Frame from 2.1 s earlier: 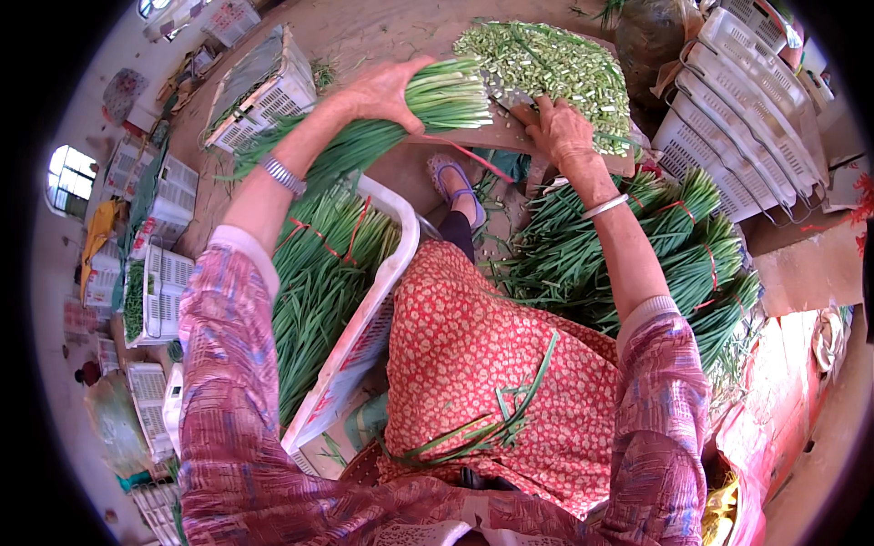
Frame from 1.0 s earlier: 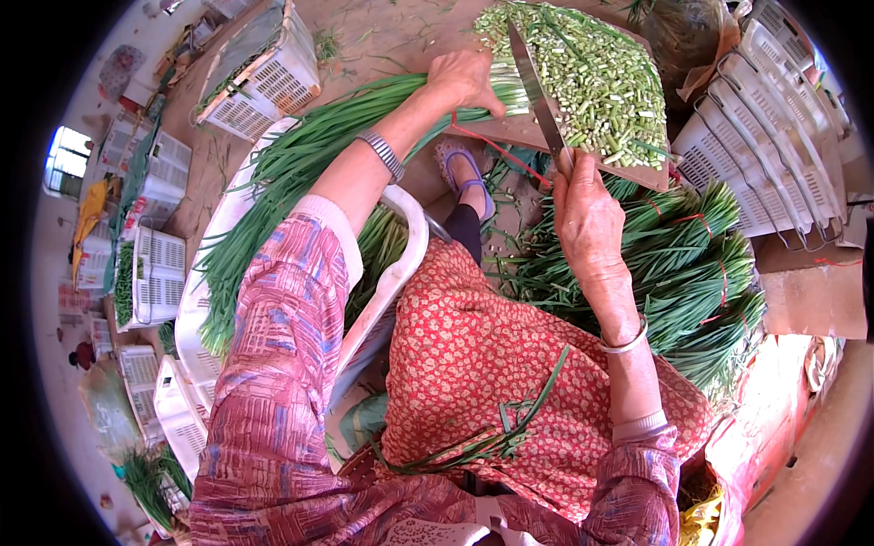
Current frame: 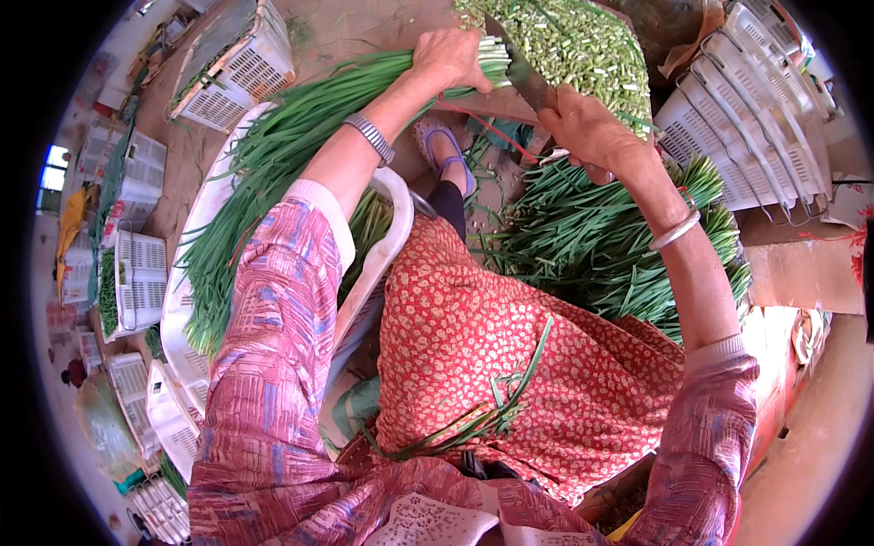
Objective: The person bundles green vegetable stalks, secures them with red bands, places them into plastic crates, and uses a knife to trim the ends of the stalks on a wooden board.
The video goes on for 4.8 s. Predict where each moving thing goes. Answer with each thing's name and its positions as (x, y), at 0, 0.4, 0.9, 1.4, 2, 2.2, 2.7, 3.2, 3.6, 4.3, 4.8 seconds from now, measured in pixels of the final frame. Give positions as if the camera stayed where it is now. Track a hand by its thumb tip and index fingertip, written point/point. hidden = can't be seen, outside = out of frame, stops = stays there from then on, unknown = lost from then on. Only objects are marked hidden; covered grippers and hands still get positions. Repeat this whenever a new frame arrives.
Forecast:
bundle of green chives with red band: (335, 106) (342, 100) (349, 120) (367, 137) (297, 332) (322, 357) (372, 374) (373, 369) (383, 366) (393, 369) (397, 372)
knife with wooden handle: (524, 76) (524, 61) (562, 104) stops
left hand: (481, 90)/(466, 49) (486, 87)/(476, 40) (477, 137)/(476, 134) (372, 145)/(386, 117) (288, 388)/(284, 339) (302, 405)/(294, 366) (355, 433)/(350, 398) (361, 430)/(351, 392) (370, 431)/(361, 394) (377, 436)/(370, 400) (376, 436)/(366, 397)
right hand: (540, 104)/(554, 111) (540, 76)/(547, 76) (442, 91)/(404, 35) (402, 212)/(460, 103) (358, 371)/(362, 295) (424, 367)/(441, 289) (575, 414)/(577, 399) (462, 393)/(474, 381) (585, 360)/(565, 347) (504, 364)/(508, 349) (540, 376)/(533, 348)

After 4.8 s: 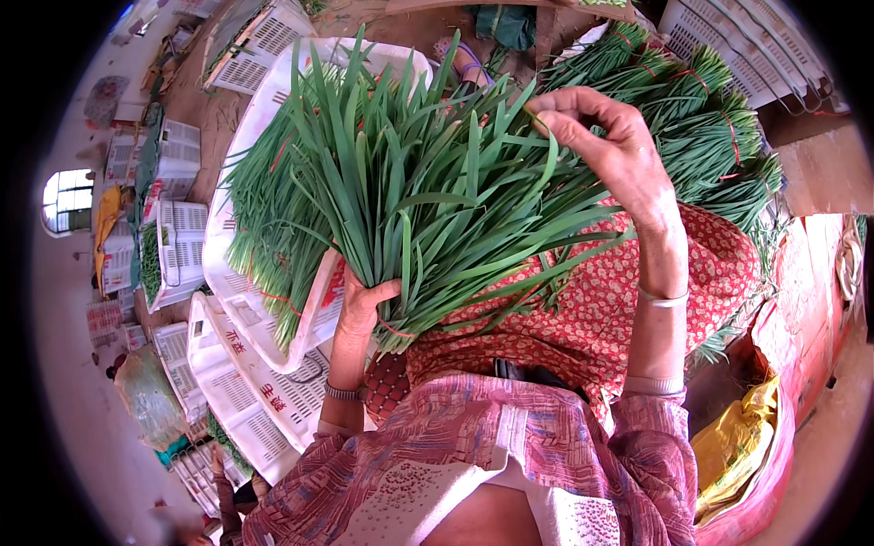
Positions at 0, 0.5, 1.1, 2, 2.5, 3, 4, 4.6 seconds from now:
bundle of green chives with red band: (423, 212) (419, 205) (448, 212) (454, 216) (454, 216) (472, 209) (504, 151) (438, 154)
left hand: (402, 286)/(393, 246) (404, 284)/(397, 247) (429, 276)/(423, 253) (433, 276)/(425, 251) (436, 275)/(428, 251) (449, 272)/(433, 245) (483, 202)/(460, 127) (398, 193)/(413, 166)
right hand: (542, 117)/(534, 108) (541, 118)/(532, 121) (465, 125)/(469, 93) (477, 133)/(474, 116) (485, 125)/(486, 117) (485, 128)/(492, 112) (469, 224)/(485, 181) (425, 252)/(432, 215)

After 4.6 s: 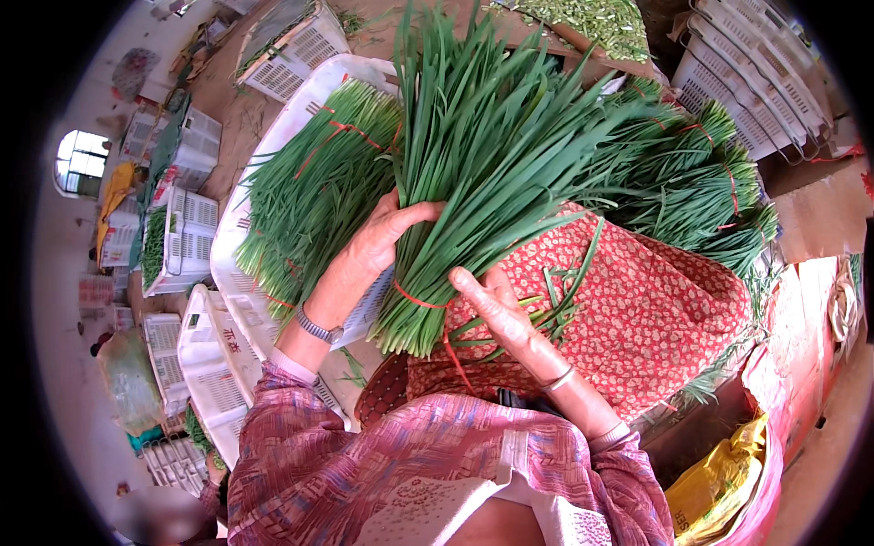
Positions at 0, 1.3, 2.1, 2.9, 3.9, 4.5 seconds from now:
bundle of green chives with red band: (471, 184) (460, 220) (458, 224) (462, 219) (464, 218) (457, 214)
left hand: (432, 215)/(446, 192) (436, 261)/(438, 241) (435, 256)/(438, 242) (441, 248)/(442, 234) (443, 246)/(446, 236) (432, 235)/(442, 229)
right hand: (451, 272)/(456, 240) (536, 106)/(539, 97) (523, 121)/(524, 117) (529, 190)/(523, 185) (543, 201)/(543, 195) (492, 223)/(490, 207)

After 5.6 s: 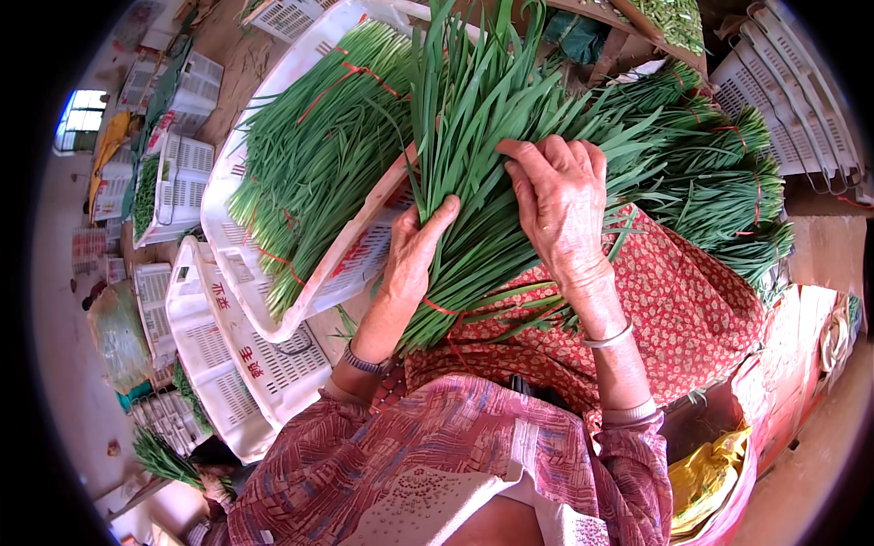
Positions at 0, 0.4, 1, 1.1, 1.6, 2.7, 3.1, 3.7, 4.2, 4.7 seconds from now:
left hand: (454, 203)/(460, 193) (472, 212)/(468, 194) (466, 205)/(468, 192) (466, 207)/(468, 196) (465, 207)/(467, 194) (448, 200)/(461, 211) (442, 201)/(450, 226) (471, 218)/(470, 211) (445, 206)/(458, 207) (446, 205)/(455, 206)
right hand: (517, 171)/(507, 149) (481, 183)/(474, 156) (502, 151)/(514, 144) (497, 149)/(517, 145) (511, 154)/(523, 167) (503, 128)/(510, 87) (517, 133)/(525, 98) (488, 139)/(511, 94) (499, 137)/(510, 84) (517, 117)/(517, 92)

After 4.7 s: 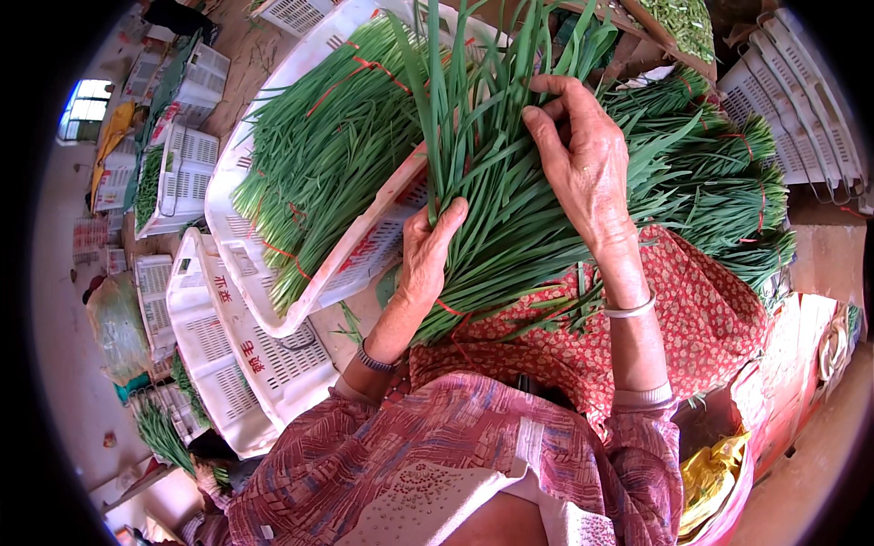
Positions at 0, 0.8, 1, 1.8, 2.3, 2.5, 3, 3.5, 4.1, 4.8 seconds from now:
bundle of green chives with red band: (498, 191) (501, 187) (501, 183) (515, 191) (506, 190) (515, 189) (517, 188) (516, 186) (517, 193) (508, 190)
left hand: (458, 202)/(467, 204) (462, 202)/(472, 201) (464, 204)/(469, 198) (475, 209)/(468, 187) (466, 207)/(461, 182) (470, 209)/(462, 181) (472, 210)/(465, 186) (468, 211)/(462, 187) (469, 209)/(463, 183) (466, 205)/(449, 160)
right hand: (534, 117)/(535, 92) (527, 130)/(539, 129) (524, 131)/(534, 128) (636, 179)/(630, 183) (696, 170)/(679, 165) (712, 161)/(703, 147) (636, 151)/(633, 150) (647, 156)/(635, 147) (745, 167)/(725, 146) (743, 185)/(735, 176)

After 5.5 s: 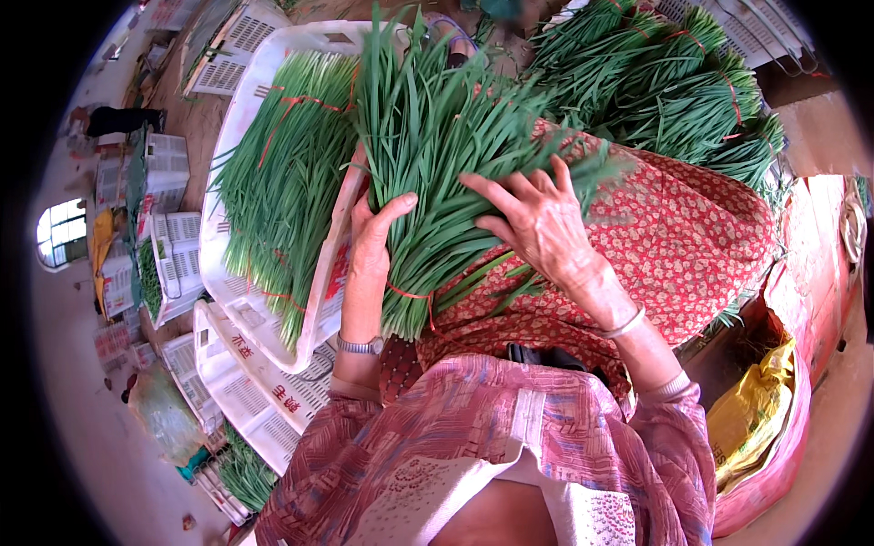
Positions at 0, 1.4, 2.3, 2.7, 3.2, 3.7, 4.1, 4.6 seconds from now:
left hand: (414, 197)/(410, 165) (413, 205)/(404, 178) (404, 195)/(393, 166) (409, 194)/(401, 173) (400, 201)/(394, 182) (403, 194)/(400, 176) stops
right hand: (487, 221)/(469, 177) (455, 177)/(463, 167) (478, 176)/(477, 153) (490, 155)/(493, 147) (675, 59)/(675, 56) (444, 173)/(437, 164) (465, 165)/(460, 158) (458, 129)/(456, 123)

